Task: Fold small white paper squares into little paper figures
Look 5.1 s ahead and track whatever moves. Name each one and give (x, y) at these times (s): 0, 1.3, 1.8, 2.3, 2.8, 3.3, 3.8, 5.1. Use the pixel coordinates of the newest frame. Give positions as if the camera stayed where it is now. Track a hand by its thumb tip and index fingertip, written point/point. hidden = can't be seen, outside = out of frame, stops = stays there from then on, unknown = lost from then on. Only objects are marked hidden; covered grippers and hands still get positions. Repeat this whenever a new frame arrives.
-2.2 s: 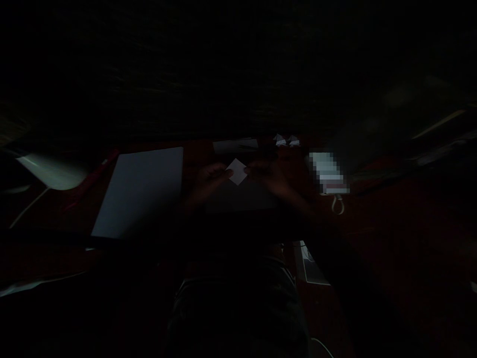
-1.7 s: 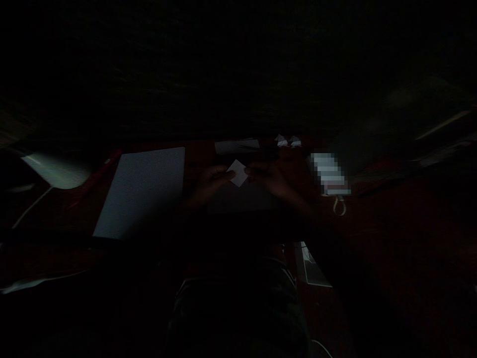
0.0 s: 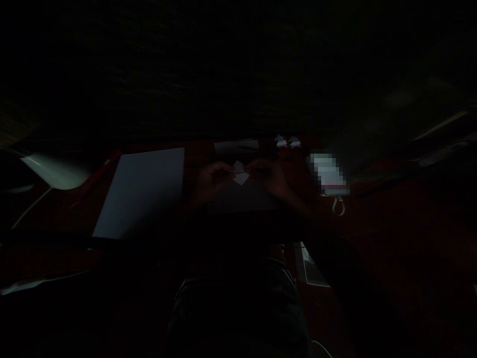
small folded white paper square: (240, 173) (237, 178) (238, 182) stops
left hand: (238, 176)/(230, 173) (238, 183)/(235, 173) (235, 186)/(236, 178) (236, 187)/(238, 187) (235, 185)/(238, 187) stops
right hand: (242, 170)/(244, 171) (237, 179)/(240, 171) (241, 180)/(238, 178) (246, 182)/(237, 180) (246, 180)/(239, 176) (246, 184)/(239, 183) (250, 184)/(242, 188) (249, 187)/(240, 187)

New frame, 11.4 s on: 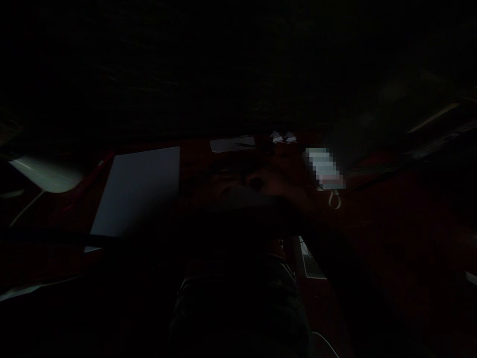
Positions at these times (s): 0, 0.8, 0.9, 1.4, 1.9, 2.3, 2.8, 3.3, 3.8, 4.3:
left hand: (229, 188)/(243, 187) (232, 184)/(241, 178) (231, 184)/(240, 178) (229, 187)/(242, 186) (234, 187)/(241, 190) (234, 188)/(240, 191) (233, 189)/(243, 190) (235, 190)/(243, 191) (235, 189)/(246, 191) (239, 197)/(241, 189)
right hand: (253, 186)/(245, 189) (245, 184)/(240, 181) (245, 183)/(240, 181) (248, 175)/(240, 177) unknown

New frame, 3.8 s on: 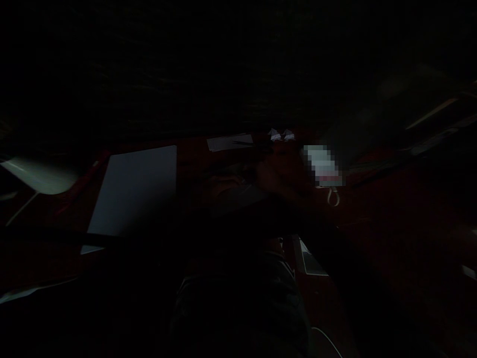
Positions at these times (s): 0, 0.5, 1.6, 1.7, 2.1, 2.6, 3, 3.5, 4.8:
right hand: (243, 174)/(237, 175) (244, 174)/(239, 177) (244, 171)/(238, 168) (244, 171)/(237, 168) (245, 172)/(239, 169) (240, 176)/(234, 165) (242, 171)/(233, 167) (239, 173)/(228, 164) (242, 172)/(232, 167)

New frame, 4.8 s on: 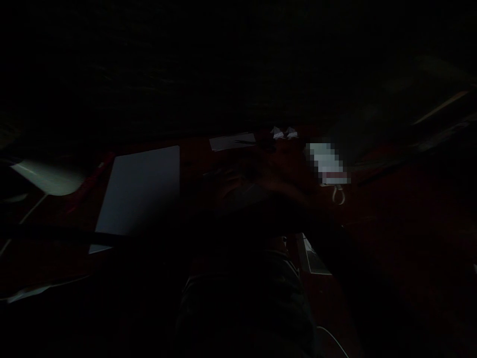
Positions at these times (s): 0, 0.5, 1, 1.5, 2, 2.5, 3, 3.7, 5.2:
right hand: (245, 172)/(234, 166) (247, 177)/(238, 178) (250, 173)/(241, 172) (247, 179)/(238, 176) (247, 176)/(242, 175) (248, 176)/(240, 175) (248, 177)/(241, 178) stops

